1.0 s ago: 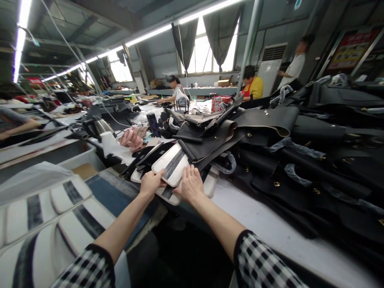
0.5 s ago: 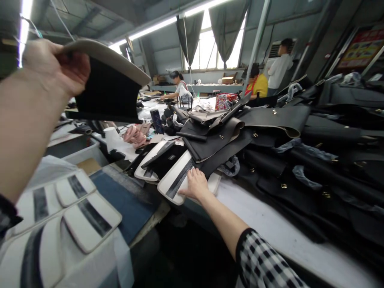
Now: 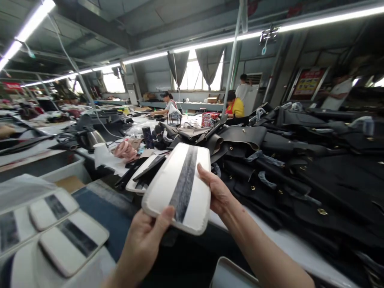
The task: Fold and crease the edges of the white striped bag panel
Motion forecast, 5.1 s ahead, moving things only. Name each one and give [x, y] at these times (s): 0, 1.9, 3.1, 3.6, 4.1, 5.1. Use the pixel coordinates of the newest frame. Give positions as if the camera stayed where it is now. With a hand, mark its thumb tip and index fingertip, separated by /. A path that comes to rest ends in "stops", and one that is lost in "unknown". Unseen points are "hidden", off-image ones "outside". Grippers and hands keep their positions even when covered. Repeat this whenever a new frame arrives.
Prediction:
white bag panel with dark stripe: [180, 188] outside outside outside outside outside
left hand: [179, 223]/[180, 219] [224, 285]/outside [215, 271]/[228, 272] [214, 273]/[220, 287] [216, 287]/outside [211, 287]/outside
right hand: [200, 164]/[188, 171] outside outside outside/[214, 281] outside outside

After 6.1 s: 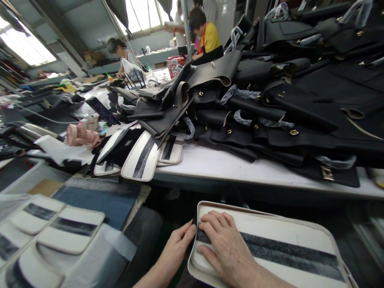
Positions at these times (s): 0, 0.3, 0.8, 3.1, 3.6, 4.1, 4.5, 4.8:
white bag panel with dark stripe: [267, 250] [267, 248] [266, 246] [264, 231] [270, 241] [265, 240] [257, 235] [259, 235]
left hand: [198, 226]/[203, 221] [198, 224]/[204, 219] [199, 222]/[202, 212] [302, 284]/[312, 263] outside/[335, 279] outside/[350, 280] outside/[348, 274] outside/[350, 273]
right hand: [199, 247]/[198, 232] [200, 245]/[198, 229] [201, 242]/[197, 224] unknown

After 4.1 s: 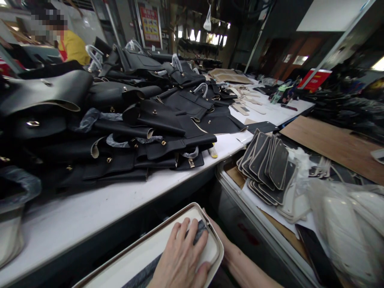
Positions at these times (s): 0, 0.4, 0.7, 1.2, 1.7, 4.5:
white bag panel with dark stripe: [157, 262] [148, 265] [153, 262] [161, 256] [161, 260] [154, 263]
left hand: [211, 265]/[209, 232] [210, 267]/[205, 230] [209, 266]/[206, 228] [206, 269]/[204, 227] [204, 272]/[206, 230] [206, 263]/[209, 231]
right hand: [203, 210]/[187, 227] [208, 224]/[207, 234] [209, 218]/[211, 232] [210, 224]/[207, 235] [212, 238]/[205, 226] [197, 205]/[198, 217]

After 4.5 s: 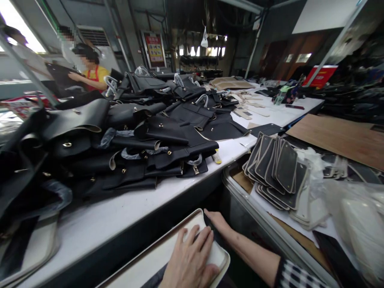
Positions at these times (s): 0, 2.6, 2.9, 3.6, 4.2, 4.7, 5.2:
white bag panel with dark stripe: [165, 264] hidden hidden [189, 242] [164, 275] [157, 286] outside

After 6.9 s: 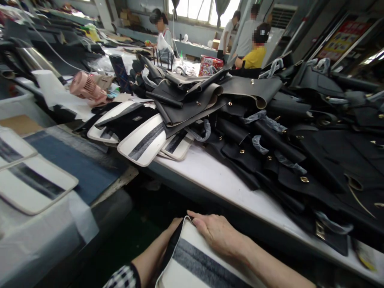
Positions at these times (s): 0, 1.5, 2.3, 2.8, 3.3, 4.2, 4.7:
white bag panel with dark stripe: [204, 264] outside outside outside [235, 278] outside [231, 284]
left hand: [198, 224]/[197, 224] [234, 248]/[234, 248] outside outside outside outside outside
right hand: [195, 219]/[186, 217] [257, 254]/[248, 231] unknown

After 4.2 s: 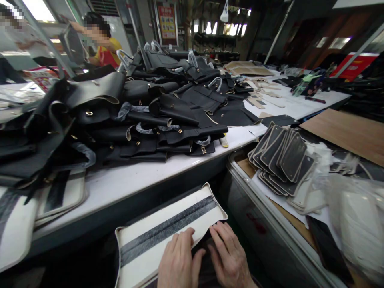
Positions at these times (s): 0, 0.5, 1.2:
left hand: [195, 249]/[195, 236] [184, 245]/[183, 253] [156, 270]/[155, 276]
right hand: [216, 247]/[211, 230] [200, 258]/[197, 240] [184, 272]/[179, 254]

